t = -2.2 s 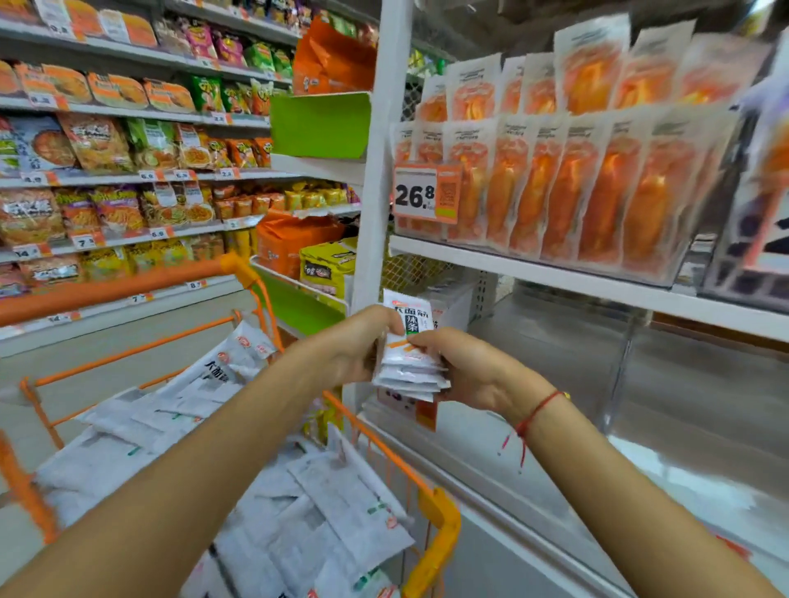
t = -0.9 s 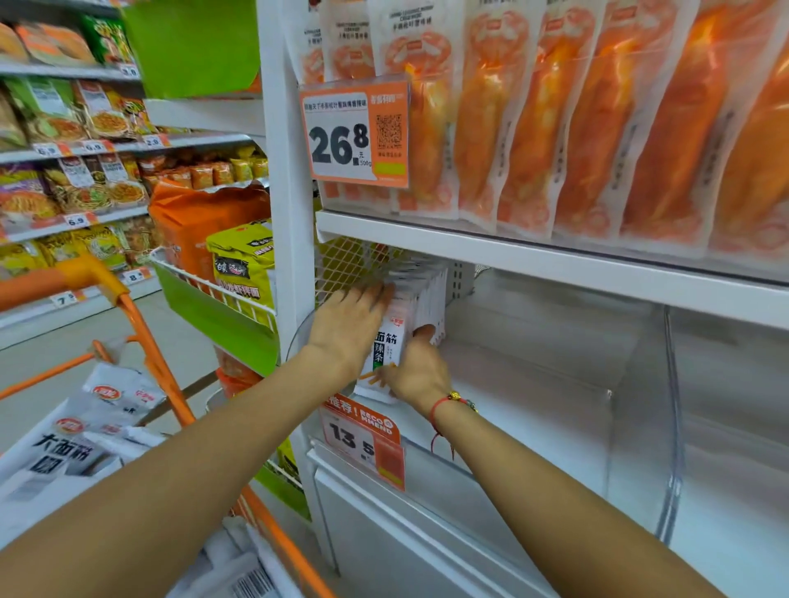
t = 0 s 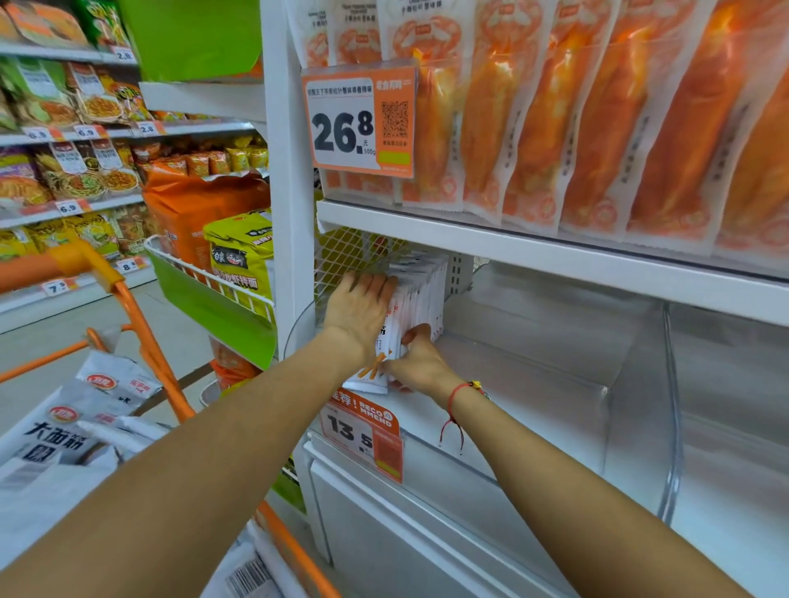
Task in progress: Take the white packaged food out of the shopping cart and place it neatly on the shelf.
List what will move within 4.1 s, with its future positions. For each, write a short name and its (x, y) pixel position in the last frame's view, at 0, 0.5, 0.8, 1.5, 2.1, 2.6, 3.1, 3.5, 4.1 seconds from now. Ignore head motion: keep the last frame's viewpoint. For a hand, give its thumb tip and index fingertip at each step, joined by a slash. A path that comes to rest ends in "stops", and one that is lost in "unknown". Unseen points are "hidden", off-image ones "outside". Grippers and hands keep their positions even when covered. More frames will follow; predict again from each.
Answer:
stack of white snack packets: (387, 333) (372, 343) (365, 337) stops
stack of white snack packets: hidden hidden hidden (113, 518) outside outside outside outside (63, 556)
white snack packet: hidden hidden hidden hidden (176, 595) outside outside outside hidden
white snack packet: hidden hidden hidden hidden hidden hidden outside outside (90, 528)
left hand: (372, 343)/(390, 266) (344, 350)/(361, 279) (218, 430)/(255, 383) (100, 549)/(138, 506) outside (154, 583)/(200, 544) outside/(22, 482) outside/(3, 527) (5, 484)/(102, 465)
right hand: (377, 365)/(402, 343) (405, 355)/(401, 342) (358, 412)/(348, 416) outside (184, 575)/(175, 547) (82, 580)/(121, 439) outside outside/(153, 560) (42, 594)/(136, 531)

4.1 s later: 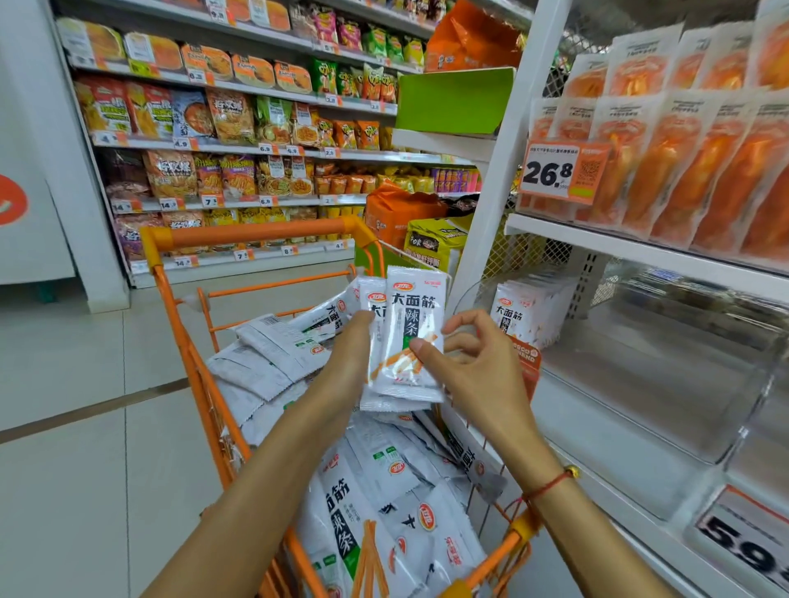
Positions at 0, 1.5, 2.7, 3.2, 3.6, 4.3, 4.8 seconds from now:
stack of white snack packets: (392, 344) (506, 317) (514, 318) (505, 310) stops
stack of white snack packets: hidden hidden hidden hidden (344, 366) (365, 383) (339, 331)
left hand: (378, 305)/(390, 321) (485, 305)/(484, 292) (497, 303)/(506, 277) (411, 333)/(424, 337) (327, 374)/(320, 349) (350, 370)/(367, 358) (330, 328)/(333, 332)
right hand: (413, 339)/(442, 333) (503, 333)/(515, 327) (531, 344)/(530, 343) (483, 362)/(486, 364) (380, 417)/(372, 344) (396, 420)/(374, 375) (439, 348)/(421, 343)

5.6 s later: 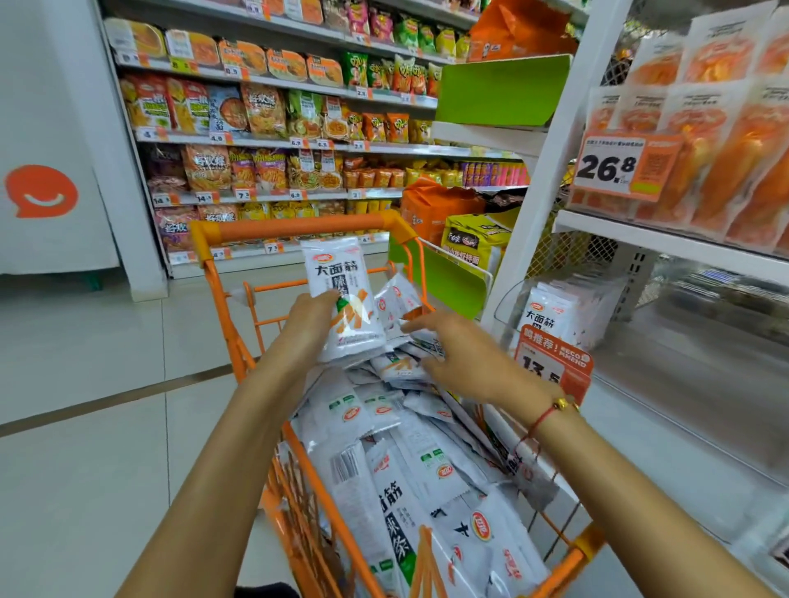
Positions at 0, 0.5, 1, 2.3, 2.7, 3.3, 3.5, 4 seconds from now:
stack of white snack packets: (344, 297) (347, 310) (400, 321) (401, 338) (445, 366) (494, 304) (557, 303) (565, 296)
white snack packet: hidden (432, 354) (404, 321) (401, 338) hidden hidden hidden hidden
left hand: (340, 290)/(347, 305) (340, 306)/(352, 314) (382, 295)/(414, 308) (403, 320)/(412, 316) unknown
right hand: (424, 350)/(401, 319) (460, 342)/(451, 361) (424, 367)/(401, 332) (468, 323)/(486, 361) (462, 304)/(483, 338) (504, 303)/(492, 319) (557, 316)/(550, 325) (571, 306)/(576, 307)

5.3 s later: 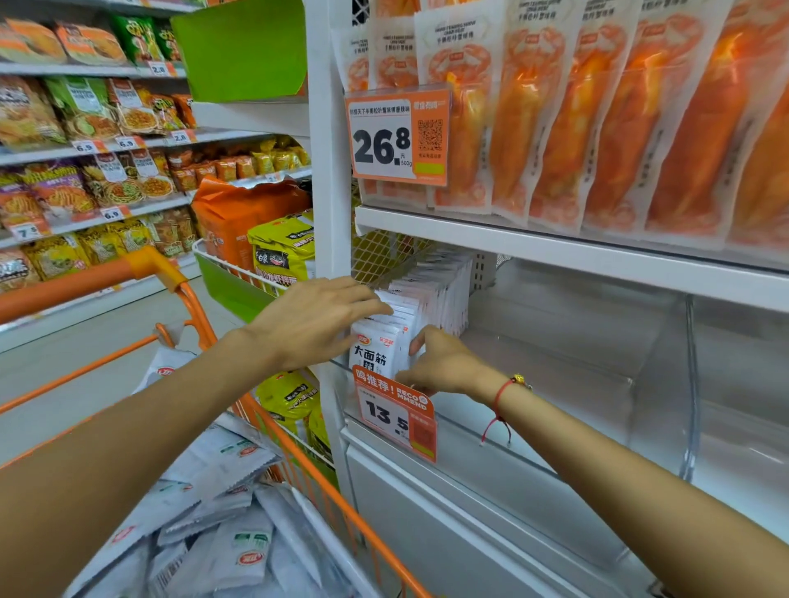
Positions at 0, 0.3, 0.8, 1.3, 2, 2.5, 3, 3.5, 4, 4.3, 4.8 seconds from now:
stack of white snack packets: hidden hidden hidden hidden (149, 489) (181, 468) (117, 512) (88, 542) (166, 557) (22, 478) outside
white snack packet: hidden hidden hidden hidden hidden (215, 394) (256, 430) outside (205, 542) (22, 478) outside
white snack packet: hidden hidden hidden hidden hidden hidden hidden hidden (25, 499) (25, 499) (97, 467)
left hand: (356, 339)/(383, 308) (381, 336)/(391, 304) (355, 336)/(376, 327) (231, 380)/(280, 364) (112, 535)/(158, 486) (147, 475)/(188, 481) (120, 509)/(147, 467) (106, 588)/(143, 491) (178, 478)/(197, 429) (23, 492)/(63, 460) outside
right hand: (395, 380)/(409, 363) (402, 363)/(397, 371) (416, 368)/(407, 358) (377, 395)/(346, 409) (231, 480)/(217, 479) (244, 453)/(241, 443) (283, 378)/(266, 365) (157, 552)/(152, 526) (137, 499)/(206, 478) (148, 345)/(167, 338) (146, 435)/(161, 404)

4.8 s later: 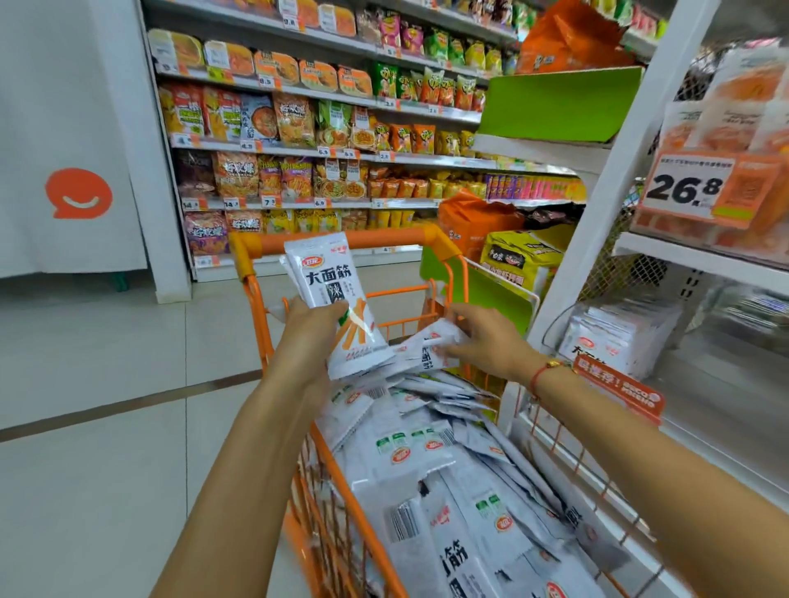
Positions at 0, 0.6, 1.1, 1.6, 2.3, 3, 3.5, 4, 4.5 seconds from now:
stack of white snack packets: (335, 302) (496, 361) (567, 399) (596, 376) (735, 362) (692, 353) (695, 350) (691, 352) (724, 347)
white snack packet: (425, 348) (570, 387) (578, 401) hidden hidden hidden hidden hidden hidden
left hand: (345, 301)/(337, 282) (504, 356)/(503, 352) (550, 350)/(579, 376) (583, 369)/(581, 370) (711, 332)/(708, 341) (678, 339)/(693, 357) (684, 343)/(695, 360) (686, 341)/(699, 361) (717, 347)/(722, 348)
right hand: (431, 345)/(444, 329) (570, 316)/(549, 317) (574, 328)/(579, 344) (619, 347)/(589, 363) (727, 364)/(739, 370) (676, 370)/(701, 361) (689, 375)/(708, 357) (692, 379)/(702, 362) (737, 379)/(713, 361)

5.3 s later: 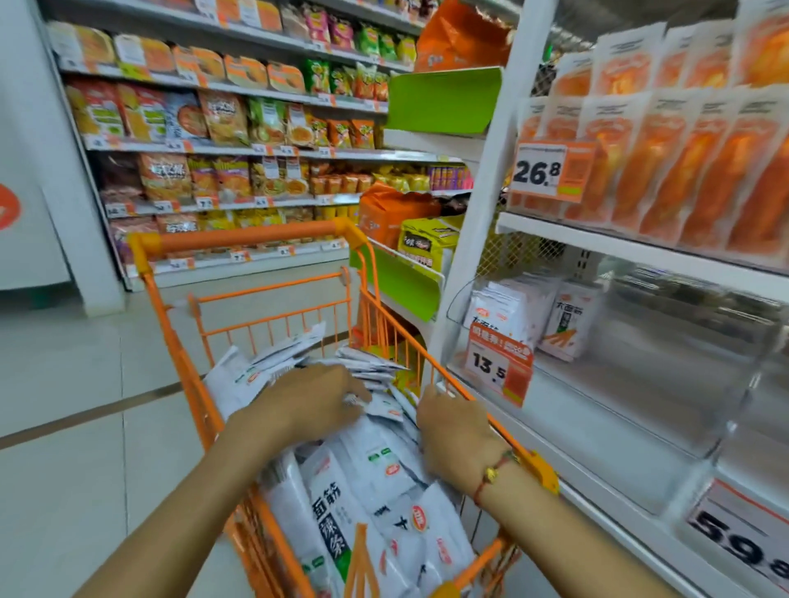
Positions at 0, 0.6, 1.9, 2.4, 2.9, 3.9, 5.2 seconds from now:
stack of white snack packets: hidden (429, 377) (409, 393) (343, 331) (347, 322) (334, 316) (414, 369)
white snack packet: hidden (487, 436) (411, 390) hidden hidden hidden hidden
white snack packet: hidden hidden hidden hidden (430, 388) (336, 314) hidden
left hand: (362, 408)/(375, 395) (404, 404)/(427, 345) (417, 375)/(420, 375) (349, 321)/(356, 315) (347, 315)/(349, 304) (336, 306)/(335, 308) (404, 344)/(415, 352)
right hand: (436, 419)/(426, 394) (462, 389)/(441, 380) (407, 379)/(418, 317) (432, 440)/(429, 431) (441, 340)/(436, 362) (435, 461)/(435, 440) (442, 302)/(459, 292)

